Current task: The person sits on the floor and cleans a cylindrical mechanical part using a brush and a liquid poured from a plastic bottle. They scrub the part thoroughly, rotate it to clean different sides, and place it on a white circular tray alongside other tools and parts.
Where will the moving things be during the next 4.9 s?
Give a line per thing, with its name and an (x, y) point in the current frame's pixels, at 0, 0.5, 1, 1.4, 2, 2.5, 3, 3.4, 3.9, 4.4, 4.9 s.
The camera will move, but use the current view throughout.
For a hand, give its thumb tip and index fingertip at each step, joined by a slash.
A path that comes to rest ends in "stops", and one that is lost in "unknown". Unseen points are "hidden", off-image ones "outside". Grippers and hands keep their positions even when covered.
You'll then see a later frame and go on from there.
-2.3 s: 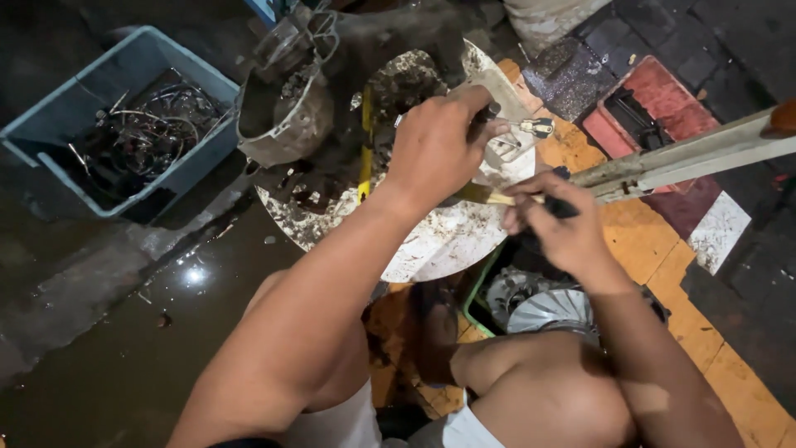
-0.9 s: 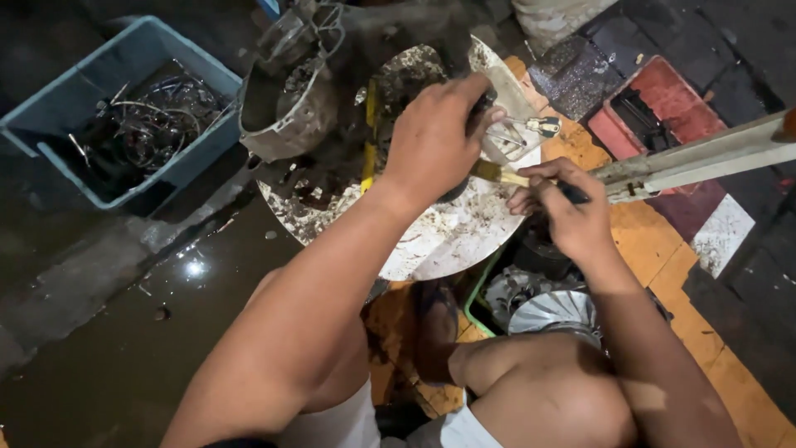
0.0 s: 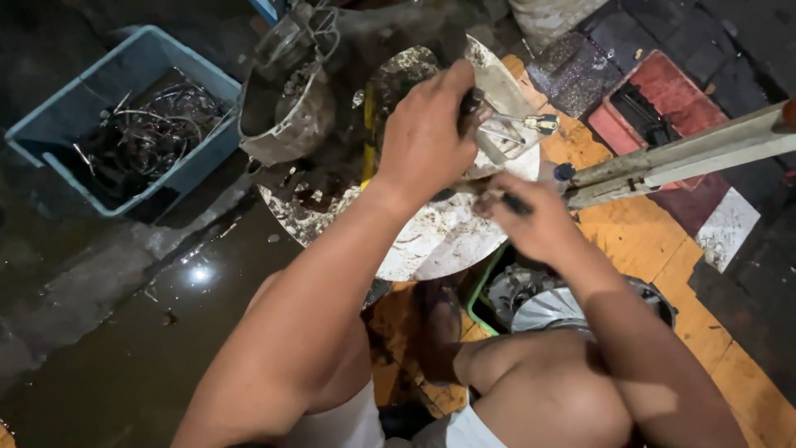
paintbrush with black-tipped wooden handle: (488, 193) (512, 190) (515, 189) (545, 151) (487, 191) (505, 176) (469, 212) (475, 192) (498, 194) (476, 205) (498, 194)
left hand: (472, 114)/(472, 96) (450, 125)/(472, 99) (447, 125)/(479, 95) (449, 123)/(472, 78) (457, 122)/(469, 85) (458, 126)/(476, 94) (467, 115)/(474, 94) (442, 125)/(475, 87) (481, 105)/(460, 102) (446, 111)/(456, 112) (471, 98)/(442, 120)
right hand: (488, 199)/(480, 192) (524, 190)/(511, 192) (539, 187)/(518, 185) (568, 152)/(552, 150) (492, 194)/(485, 186) (510, 175)/(502, 174) (464, 223)/(457, 201) (471, 198)/(464, 193) (502, 187)/(491, 190) (472, 212)/(466, 199) (508, 191)/(495, 192)

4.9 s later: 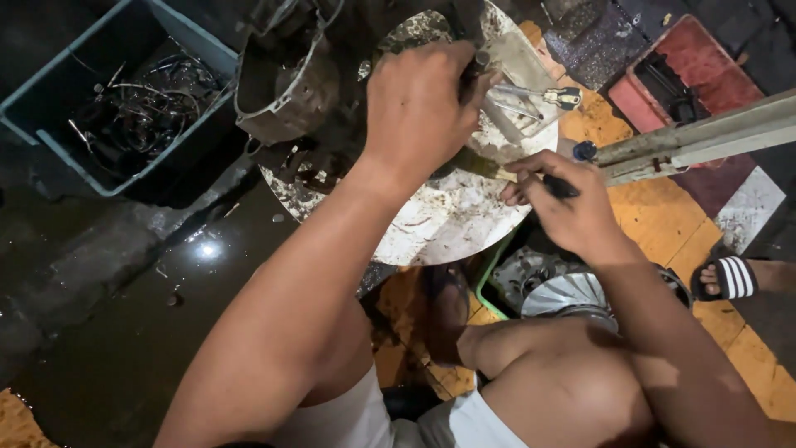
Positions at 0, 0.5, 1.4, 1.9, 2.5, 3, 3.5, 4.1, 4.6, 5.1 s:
paintbrush with black-tipped wooden handle: (514, 175) (524, 173) (515, 171) (497, 190) (467, 198) (460, 198) (446, 195) (498, 185) (508, 177) (512, 189)
left hand: (489, 68)/(456, 93) (445, 100)/(478, 65) (463, 87)/(478, 65) (499, 88)/(472, 82) (460, 89)/(465, 70) (450, 102)/(486, 47) (486, 103)/(480, 67) (473, 94)/(478, 50) (453, 100)/(462, 41) (477, 44)/(487, 58)
right hand: (525, 172)/(511, 173) (533, 166)/(515, 171) (532, 166)/(518, 172) (491, 198)/(481, 183) (463, 214)/(458, 192) (457, 200)/(459, 199) (445, 200)/(468, 213) (492, 189)/(480, 179) (502, 184)/(492, 178) (512, 185)/(499, 174)

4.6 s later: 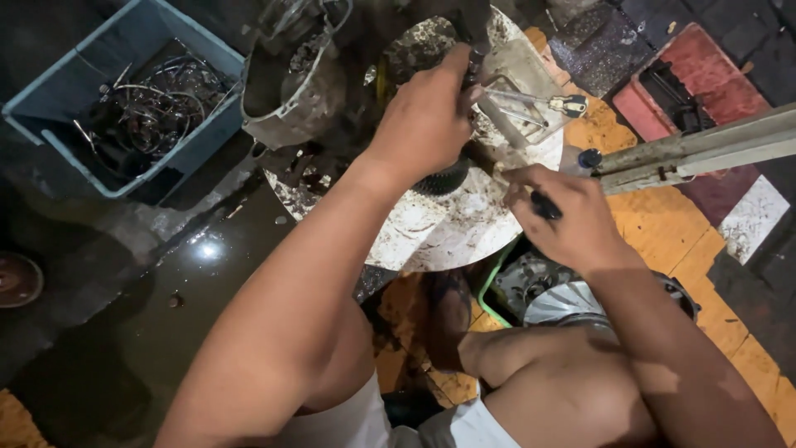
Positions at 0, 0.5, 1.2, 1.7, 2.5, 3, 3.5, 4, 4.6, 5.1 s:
paintbrush with black-tipped wooden handle: (515, 185) (520, 199) (488, 203) (448, 216) (512, 177) (525, 153) (526, 156) (475, 203) (476, 226) (485, 218)
dark cylindrical metal shaft with gear: (456, 119) (460, 122) (457, 127) (465, 125) (469, 127) (470, 126) (469, 127) (470, 125) (454, 111) (448, 105)
left hand: (461, 108)/(471, 49) (488, 54)/(496, 67) (490, 50)/(490, 94) (501, 82)/(492, 59) (471, 120)/(494, 57) (474, 116)/(496, 60) (475, 116)/(494, 60) (498, 102)/(502, 59) (483, 79)/(474, 51) (469, 70)/(452, 36)
right hand: (509, 193)/(499, 187) (520, 194)/(507, 183) (489, 208)/(480, 196) (446, 211)/(462, 219) (520, 174)/(507, 180) (528, 156)/(514, 156) (529, 161)/(516, 165) (470, 208)/(464, 201) (485, 233)/(479, 231) (489, 236)/(478, 224)

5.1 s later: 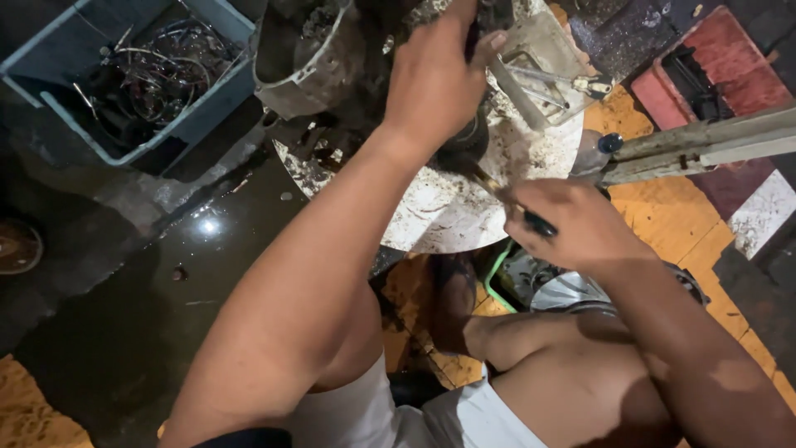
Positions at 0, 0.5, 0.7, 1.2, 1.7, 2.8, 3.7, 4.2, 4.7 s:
paintbrush with black-tipped wooden handle: (506, 198) (498, 209) (513, 213) (515, 199) (515, 209) (533, 204) (559, 192) (548, 188) (549, 178)
dark cylindrical metal shaft with gear: (474, 77) (474, 78) (478, 78) (488, 80) (483, 83) (498, 86) (504, 89) (503, 89) (497, 86)
left hand: (500, 39)/(483, 1) (502, 41)/outside (505, 42)/outside (530, 46)/(497, 28) (509, 49)/(487, 6) (530, 58)/(506, 33) (506, 75)/(524, 30) (512, 64)/(514, 25) (492, 87)/(515, 8)
right hand: (510, 217)/(498, 205) (505, 226)/(497, 218) (516, 226)/(515, 231) (523, 218)/(515, 212) (521, 223)/(521, 220) (539, 214)/(534, 214) (557, 191)/(540, 195) (556, 195)/(547, 192) (558, 186)/(545, 187)

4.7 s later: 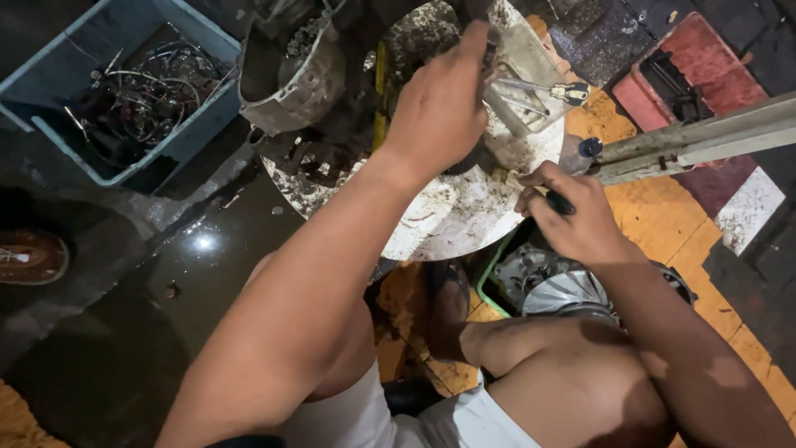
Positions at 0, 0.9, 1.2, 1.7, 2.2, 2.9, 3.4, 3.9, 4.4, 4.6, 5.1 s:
paintbrush with black-tipped wooden handle: (529, 184) (543, 183) (534, 189) (527, 192) (521, 198) (525, 189) (515, 200) (528, 192) (517, 197) (529, 193) (536, 163)
dark cylindrical metal shaft with gear: (473, 98) (480, 100) (482, 103) (483, 101) (482, 103) (482, 100) (484, 100) (479, 100) (481, 100) (486, 101) (491, 113)
left hand: (469, 99)/(485, 24) (477, 94)/(495, 36) (492, 81)/(491, 44) (474, 97)/(498, 39) (487, 82)/(491, 54) (478, 99)/(501, 36) (502, 78)/(501, 50) (500, 79)/(483, 63) (465, 99)/(498, 50) (478, 92)/(505, 57) (507, 95)/(515, 66)
right hand: (538, 191)/(526, 193) (548, 186)/(534, 190) (542, 192)/(528, 197) (529, 195)/(521, 198) (524, 200)/(518, 202) (529, 199)/(521, 189) (520, 210)/(514, 192) (527, 202)/(521, 190) (520, 204)/(514, 190) (523, 200)/(514, 188) (525, 169)/(526, 160)

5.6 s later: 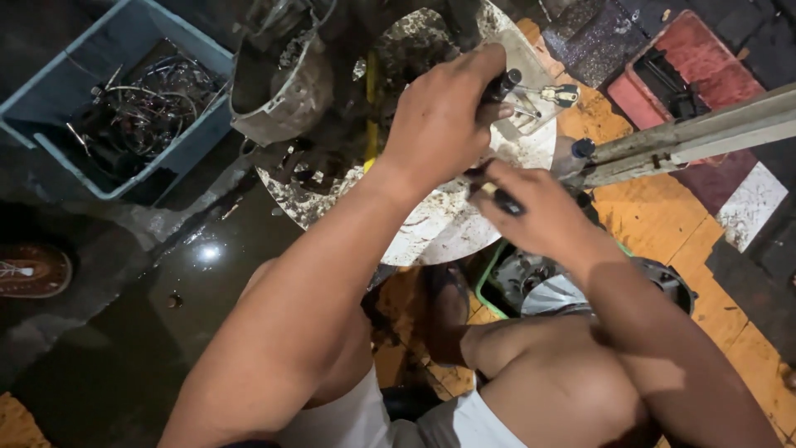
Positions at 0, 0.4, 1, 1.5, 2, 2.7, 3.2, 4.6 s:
paintbrush with black-tipped wooden handle: (486, 188) (510, 171) (464, 191) (485, 180) (475, 195) (456, 192) (497, 168) (518, 168)
dark cylindrical metal shaft with gear: (478, 118) (467, 114) (466, 114) (455, 113) (467, 118) (473, 122) (473, 127) (450, 104)
left hand: (489, 104)/(492, 86) (472, 99)/(484, 71) (489, 98)/(474, 95) (480, 90)/(471, 80) (473, 105)/(469, 101) (507, 113)/(493, 76) (511, 119)/(488, 108) (477, 71)/(449, 46)
right hand: (480, 195)/(484, 187) (503, 176)/(500, 176) (464, 196)/(471, 190) (481, 189)/(479, 176) (472, 197)/(472, 193) (457, 196)/(456, 179) (484, 170)/(489, 183) (518, 179)/(513, 170)

